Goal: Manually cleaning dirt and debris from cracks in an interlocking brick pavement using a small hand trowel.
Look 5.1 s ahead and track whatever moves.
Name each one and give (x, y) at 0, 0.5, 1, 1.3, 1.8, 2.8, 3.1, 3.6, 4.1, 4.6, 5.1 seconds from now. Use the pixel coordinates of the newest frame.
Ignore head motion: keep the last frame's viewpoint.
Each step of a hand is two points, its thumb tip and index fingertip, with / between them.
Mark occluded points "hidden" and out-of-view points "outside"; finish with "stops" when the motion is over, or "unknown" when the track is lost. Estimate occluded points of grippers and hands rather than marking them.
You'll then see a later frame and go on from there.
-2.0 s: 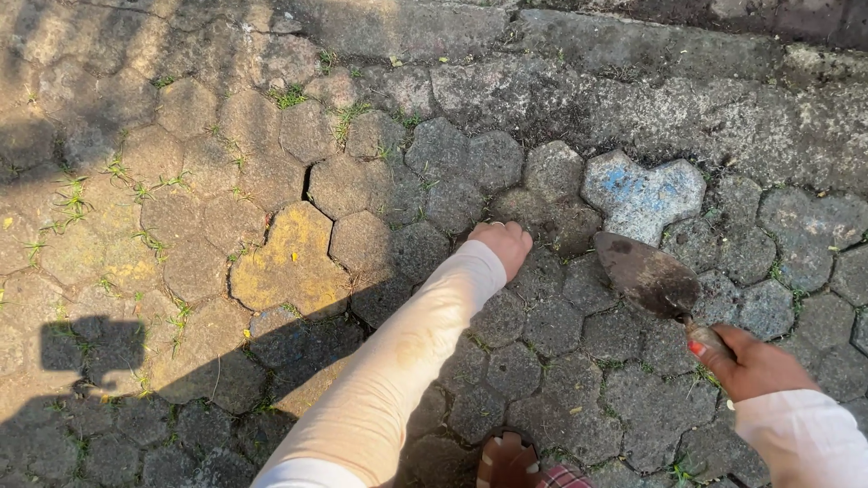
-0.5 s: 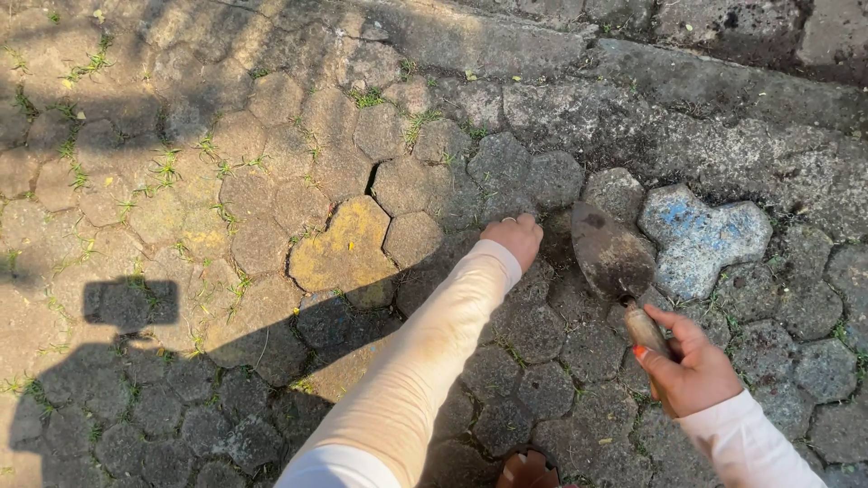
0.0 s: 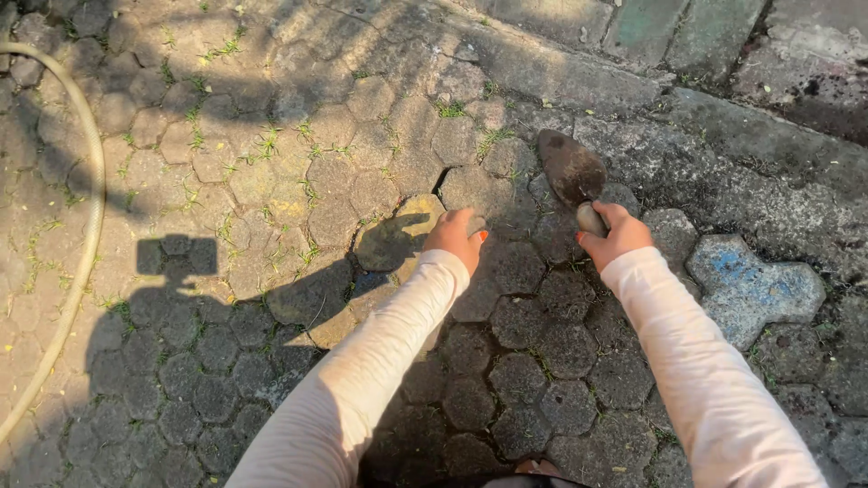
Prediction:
small metal hand trowel with wooden handle: (576, 183) (527, 174) (430, 192) (446, 176) (437, 173) (429, 157) (415, 175) (365, 190) (395, 151) (391, 131) (363, 167)
left hand: (478, 236)/(469, 207) (343, 183)/(343, 164) (311, 7)/(316, 8) outside/(296, 2) (248, 41)/(253, 38) (343, 58)/(344, 61) (343, 54)/(344, 59) (326, 44)/(330, 47) (320, 43)/(321, 46) (305, 33)/(305, 34) (300, 26)/(301, 29)
right hand: (577, 245)/(593, 208) (532, 230)/(549, 193) (446, 234)/(458, 200) (466, 216)/(476, 183) (480, 202)/(480, 172) (425, 214)/(453, 187) (397, 229)/(425, 208) (355, 240)/(382, 217) (385, 205)/(414, 177) (388, 178)/(414, 152) (363, 194)/(390, 175)

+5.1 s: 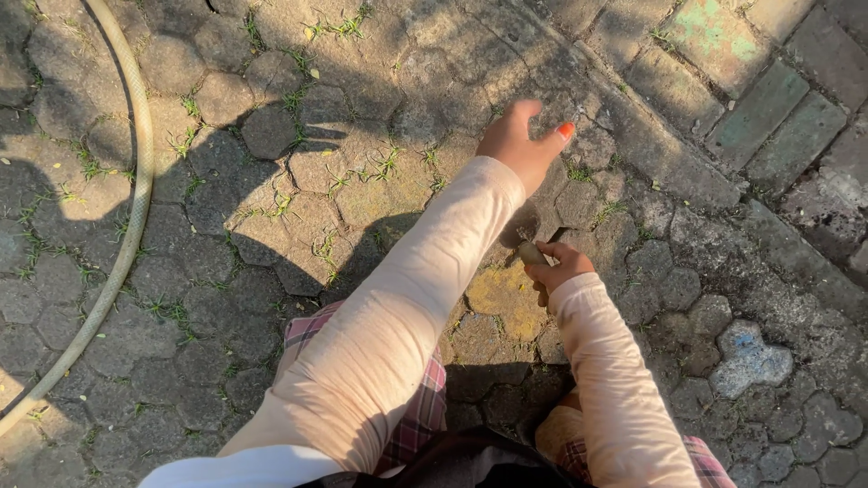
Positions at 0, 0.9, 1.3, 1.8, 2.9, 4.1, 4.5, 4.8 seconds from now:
small metal hand trowel with wooden handle: (522, 233) (534, 204) (534, 195) (510, 184) (488, 246) (402, 225) (416, 212) (412, 210)
left hand: (568, 129)/(534, 106) (556, 130)/(519, 106) (551, 123)/(513, 101) (525, 128)/(487, 98) (408, 213)/(404, 200) (325, 202)/(308, 190) (316, 207)/(299, 195) (320, 211)/(303, 199)
right hand: (529, 268)/(543, 245) (547, 249)/(552, 218) (546, 246)/(552, 216) (528, 213)/(521, 186) (497, 313)/(509, 281) (430, 263)/(446, 250) stops

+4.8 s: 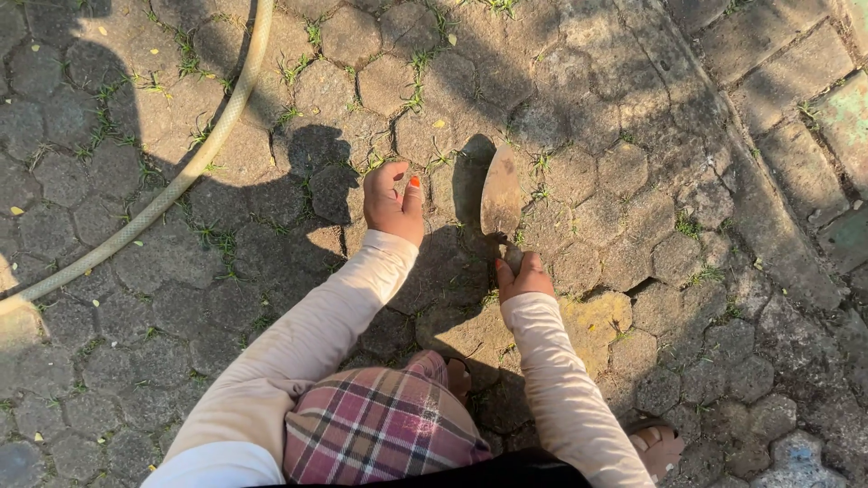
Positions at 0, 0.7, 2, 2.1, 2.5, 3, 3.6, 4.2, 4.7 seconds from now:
small metal hand trowel with wooden handle: (500, 210) (481, 235) (556, 214) (545, 221) (514, 226) (510, 206) (514, 236) (507, 213) (530, 268)
left hand: (412, 183)/(400, 164) (418, 185)/(408, 168) (471, 262)/(476, 246) (469, 260)/(473, 245) (463, 254)/(465, 242) (437, 226)/(432, 203) (418, 230)/(416, 202) (425, 236)/(421, 221) (457, 250)/(457, 223)
right hand: (500, 265)/(521, 265) (511, 282)/(533, 279) (533, 282)/(559, 266) (523, 288)/(547, 267) (510, 292)/(529, 274) (549, 254)/(554, 236) (557, 236)/(557, 229) (511, 275)/(527, 268) (525, 339)/(549, 294)

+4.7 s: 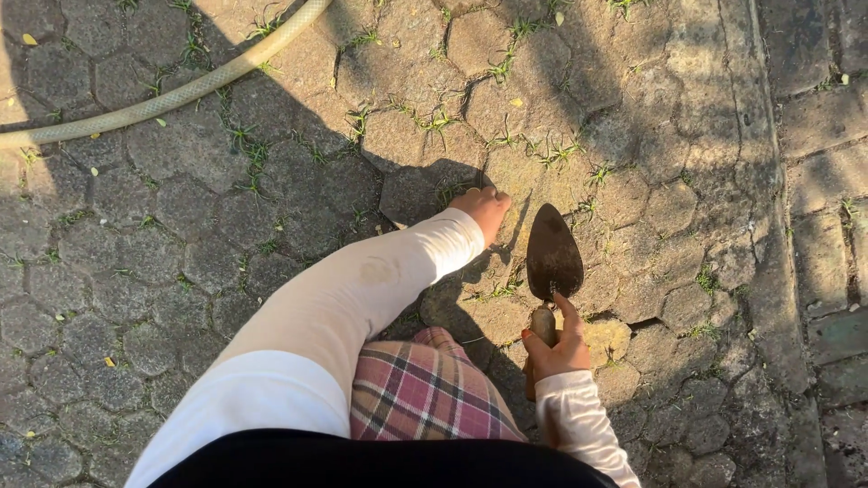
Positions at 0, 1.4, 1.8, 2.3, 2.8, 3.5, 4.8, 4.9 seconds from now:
small metal hand trowel with wooden handle: (553, 268) (536, 261) (525, 261) (541, 276) (479, 247) (441, 261) (443, 162) (444, 165)
left hand: (487, 228)/(495, 202) (488, 173)/(490, 162) (488, 176)/(488, 166) (474, 163)/(473, 153) (425, 144)/(420, 132) (415, 150)/(407, 140) (313, 163)/(292, 135) (307, 160)/(285, 132)
right hand: (527, 334)/(561, 299) (516, 327)/(534, 295) (518, 323)/(539, 294) (508, 342)/(525, 311) (470, 307)/(484, 277) (444, 343)/(447, 305) (488, 207)/(494, 184) (490, 206)/(497, 185)

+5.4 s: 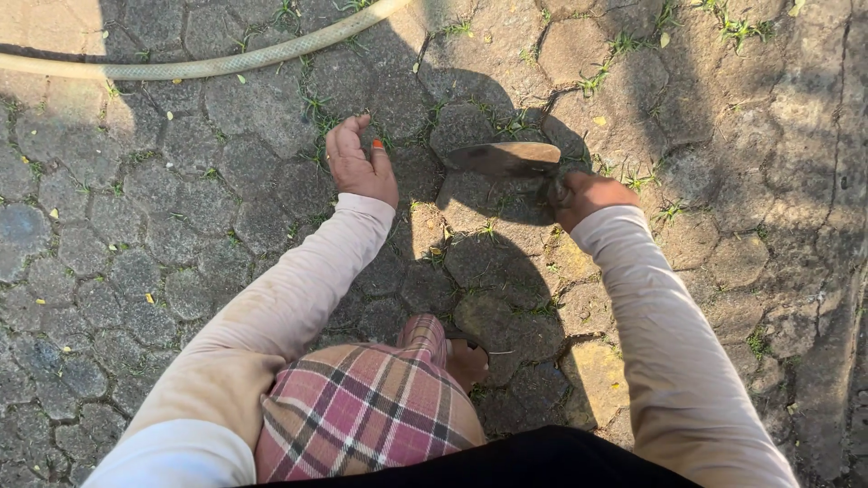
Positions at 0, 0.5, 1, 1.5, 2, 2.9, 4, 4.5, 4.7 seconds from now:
small metal hand trowel with wooden handle: (517, 161) (509, 172) (504, 190) (580, 197) (502, 290) (553, 270) (588, 285) stops
left hand: (372, 145)/(361, 114) (371, 149)/(362, 118) (377, 146)/(369, 116) (413, 167)/(412, 145) (452, 186)/(456, 163) (455, 174)/(456, 153) (493, 212)/(509, 192) (478, 234)/(493, 232) (475, 227)/(484, 229)
right hand: (564, 209)/(567, 198) (569, 215)/(559, 192) (559, 221)/(555, 199) (571, 280)/(583, 263) (506, 352)/(513, 334) (505, 321)/(506, 310) (557, 343)/(560, 331) (556, 344)/(563, 328) (560, 345)/(567, 329)

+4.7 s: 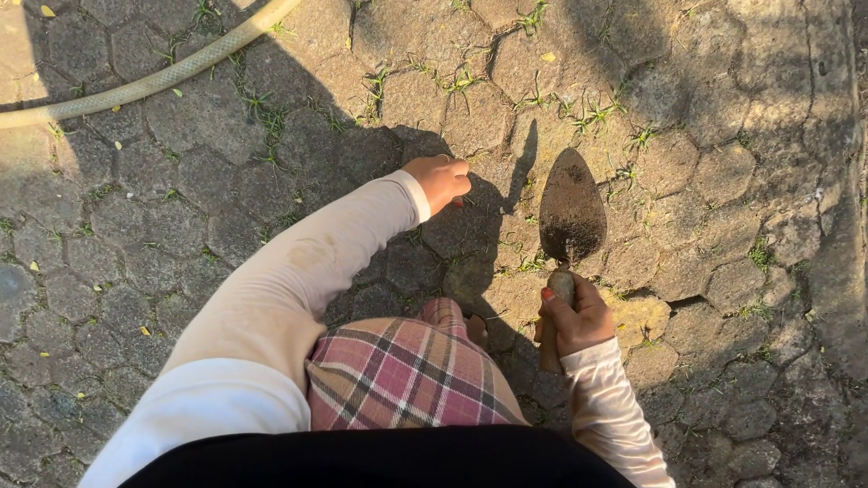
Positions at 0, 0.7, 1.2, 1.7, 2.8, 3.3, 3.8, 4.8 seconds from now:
small metal hand trowel with wooden handle: (571, 225) (536, 233) (539, 231) (564, 211) (790, 234) (643, 203) (645, 202) (671, 200)
left hand: (443, 193)/(453, 193) (479, 149)/(467, 130) (465, 169)/(468, 153) (464, 143)/(458, 129) (698, 95)/(700, 74) (851, 84)/(832, 37) (645, 136)/(626, 106) (694, 103)/(659, 75)
right hand: (546, 293)/(553, 276) (520, 300)/(524, 286) (523, 299)/(527, 282) (547, 282)/(547, 266) (765, 305)/(794, 264) (623, 257)/(645, 232) (624, 248)/(649, 227) (660, 256)/(695, 227)

